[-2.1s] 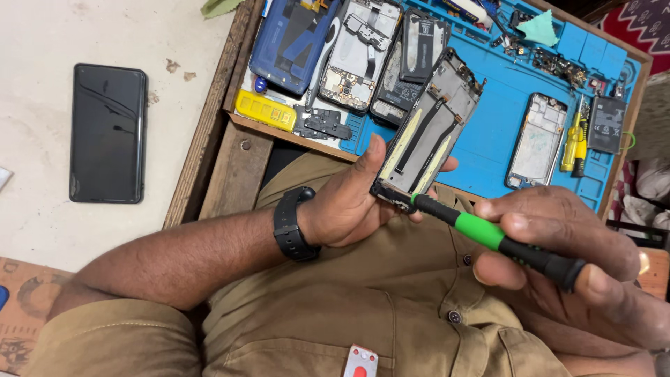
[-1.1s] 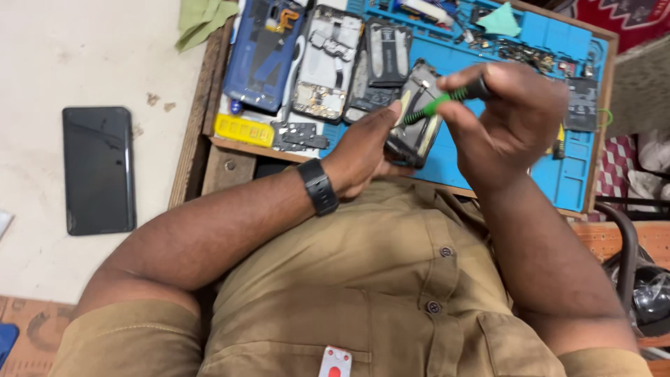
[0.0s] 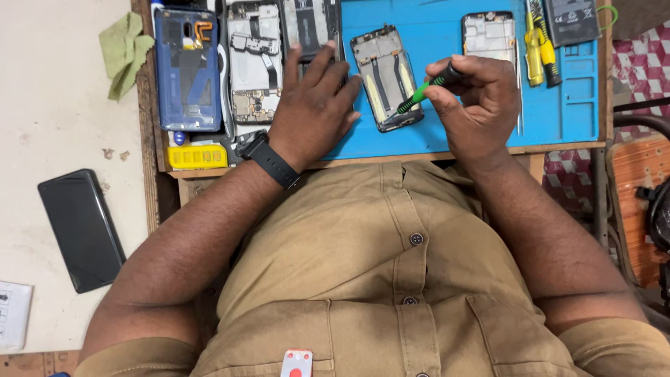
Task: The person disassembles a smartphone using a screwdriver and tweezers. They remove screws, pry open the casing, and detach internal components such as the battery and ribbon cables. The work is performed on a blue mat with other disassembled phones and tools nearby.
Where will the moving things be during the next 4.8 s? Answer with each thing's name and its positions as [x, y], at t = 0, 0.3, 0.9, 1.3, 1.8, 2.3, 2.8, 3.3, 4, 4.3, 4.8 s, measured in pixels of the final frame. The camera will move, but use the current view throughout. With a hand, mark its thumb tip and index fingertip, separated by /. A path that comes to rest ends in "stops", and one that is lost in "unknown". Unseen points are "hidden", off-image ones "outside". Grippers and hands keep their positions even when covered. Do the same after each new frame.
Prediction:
green and black screwdriver: [422, 92] [406, 100] [398, 105] [402, 105] [398, 112] [398, 115] [393, 111] stops
left hand: [357, 117]/[359, 81] [380, 119]/[388, 107] [381, 120]/[381, 114] [383, 125]/[372, 121] [386, 130]/[382, 114] [389, 129]/[394, 111] [388, 128]/[390, 103] [391, 128]/[394, 100] [392, 124]/[392, 94] [394, 127]/[392, 92] [389, 123]/[393, 97]
right hand: [429, 93]/[459, 63] [406, 100]/[431, 72] [392, 104]/[416, 76] [384, 111]/[417, 87] [390, 111]/[412, 87] [399, 119]/[413, 102] [402, 119]/[408, 101] [401, 119]/[405, 98] [394, 125]/[396, 98] stops

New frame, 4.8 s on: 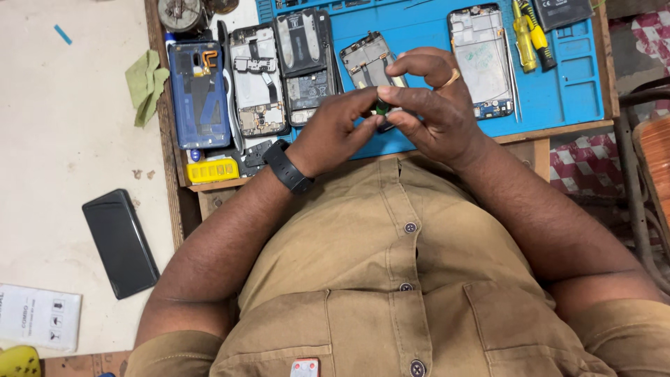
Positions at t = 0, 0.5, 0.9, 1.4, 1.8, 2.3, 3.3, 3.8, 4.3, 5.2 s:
left hand: [385, 121]/[386, 96] [389, 115]/[383, 96] [393, 122]/[381, 102] [393, 125]/[390, 100] [391, 124]/[393, 98] [391, 116]/[380, 92] [399, 116]/[382, 97] [395, 121]/[398, 91] [401, 119]/[396, 98] [399, 116]/[394, 93]
right hand: [383, 122]/[380, 93] [382, 124]/[377, 95] [388, 129]/[382, 99] [388, 132]/[382, 100] [389, 131]/[382, 98] [389, 121]/[386, 89] [394, 120]/[392, 81] [401, 131]/[400, 109] [401, 105]/[398, 90] [405, 113]/[394, 94]

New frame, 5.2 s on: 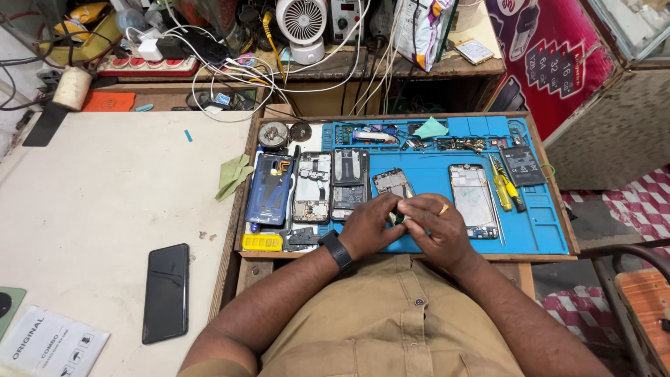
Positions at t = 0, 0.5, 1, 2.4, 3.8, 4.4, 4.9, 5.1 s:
green and black screwdriver: [399, 217] [399, 219] [402, 216] [397, 207] [367, 204] [363, 208] [361, 204] [342, 198]
left hand: [405, 223]/[401, 206] [407, 226]/[408, 206] [406, 227]/[406, 208] [402, 218]/[399, 203] [380, 208]/[370, 201] [377, 212]/[366, 208] [375, 208]/[365, 204] [353, 199]/[346, 195]
right hand: [409, 221]/[402, 205] [410, 221]/[403, 205] [411, 221]/[404, 204] [404, 214]/[396, 196] [419, 236]/[416, 231] [419, 240]/[417, 234] [453, 208]/[451, 201] [512, 200]/[512, 191]

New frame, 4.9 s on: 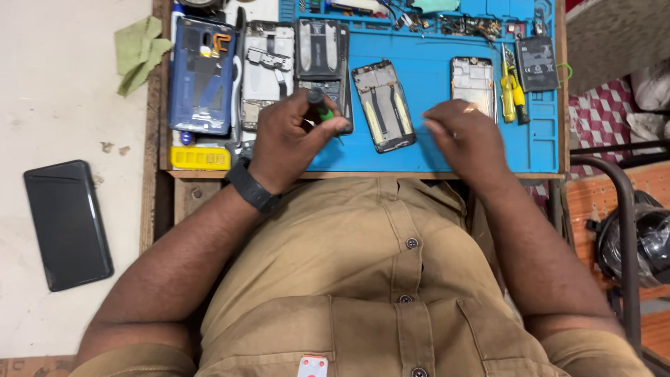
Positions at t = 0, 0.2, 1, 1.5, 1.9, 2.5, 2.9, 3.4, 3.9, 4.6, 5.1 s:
green and black screwdriver: [326, 114] [299, 102] [268, 91] [280, 104] [289, 113] [294, 116] stops
metal tweezers: [496, 103] [496, 103] [496, 103] [496, 111] [498, 120] [460, 119] [410, 136] [408, 137] [408, 138] [407, 138] [401, 143]
left hand: [345, 121]/[331, 113] [316, 105]/[306, 98] [286, 92]/[275, 86] [297, 107]/[288, 98] [306, 117]/[297, 108] [312, 119]/[304, 112] stops
right hand: [429, 127]/[428, 118] [488, 123]/[492, 112] [477, 136]/[496, 122] [496, 136]/[499, 125] [498, 141]/[501, 126] [435, 132]/[441, 124] [396, 148]/[401, 140] [395, 148]/[400, 140] [393, 151]/[398, 142] [398, 148]/[404, 141] [394, 152]/[399, 144]

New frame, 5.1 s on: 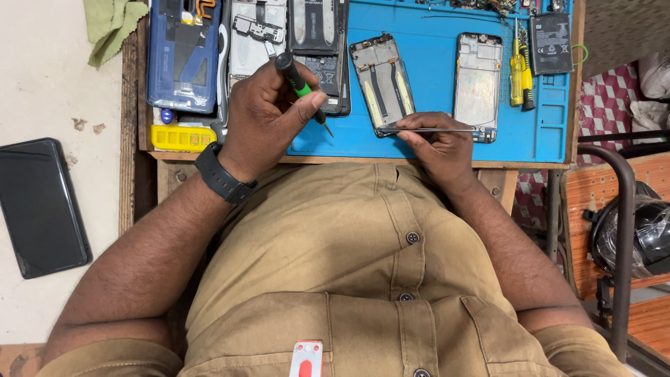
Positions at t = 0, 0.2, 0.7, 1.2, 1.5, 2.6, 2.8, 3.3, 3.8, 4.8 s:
green and black screwdriver: [305, 92] [306, 93] [314, 91] [337, 134] [339, 134] [337, 128] [355, 109] [372, 107] [373, 105] [395, 108]
metal tweezers: [428, 130] [429, 130] [438, 123] [435, 128] [431, 128] [442, 121] [443, 117] [443, 118] [442, 120] [421, 132]
left hand: [323, 96]/[313, 85] [323, 97]/[314, 86] [331, 103]/[325, 90] [336, 147]/[347, 138] [333, 151]/[347, 142] [348, 139]/[349, 118] [364, 124]/[360, 104] [380, 122]/[376, 101] [381, 121]/[377, 98] [397, 125]/[403, 97]
right hand: [403, 134]/[410, 126] [403, 133]/[410, 126] [413, 125]/[421, 119] [409, 130]/[417, 123] [406, 131]/[413, 123] [415, 122]/[425, 116] [421, 117]/[430, 110] [421, 117]/[430, 111] [423, 118]/[430, 113] [401, 113]/[414, 98]

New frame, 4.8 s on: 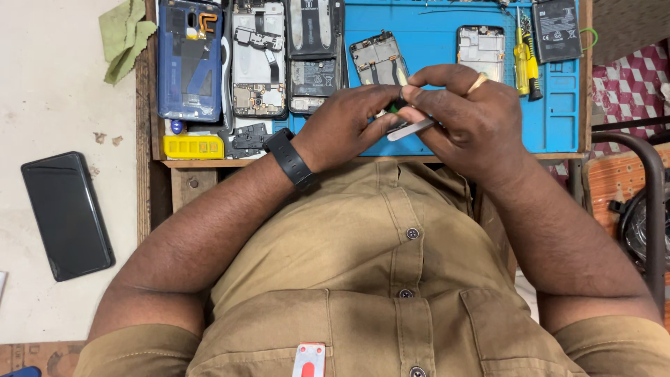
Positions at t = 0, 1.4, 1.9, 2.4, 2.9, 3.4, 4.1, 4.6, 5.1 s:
green and black screwdriver: [395, 105] [392, 109] [386, 109] [382, 107] [378, 109] [379, 107] [338, 106] [339, 137] [334, 132]
metal tweezers: [421, 126] [411, 130] [407, 131] [406, 128] [404, 131] [407, 130] [507, 88] [449, 129] [426, 114]
left hand: [400, 122]/[404, 94] [402, 123]/[403, 91] [396, 126]/[400, 97] [393, 121]/[386, 100] [391, 122]/[387, 105] [391, 121]/[386, 98] [358, 116]/[337, 104] [350, 148]/[344, 131] [339, 144]/[327, 124]
right hand: [399, 109]/[409, 93] [400, 120]/[396, 96] [397, 126]/[387, 94] [395, 126]/[383, 93] [398, 129]/[379, 94] [402, 127]/[382, 91] [506, 78]/[477, 90] [433, 127]/[436, 119] [415, 129]/[415, 114]

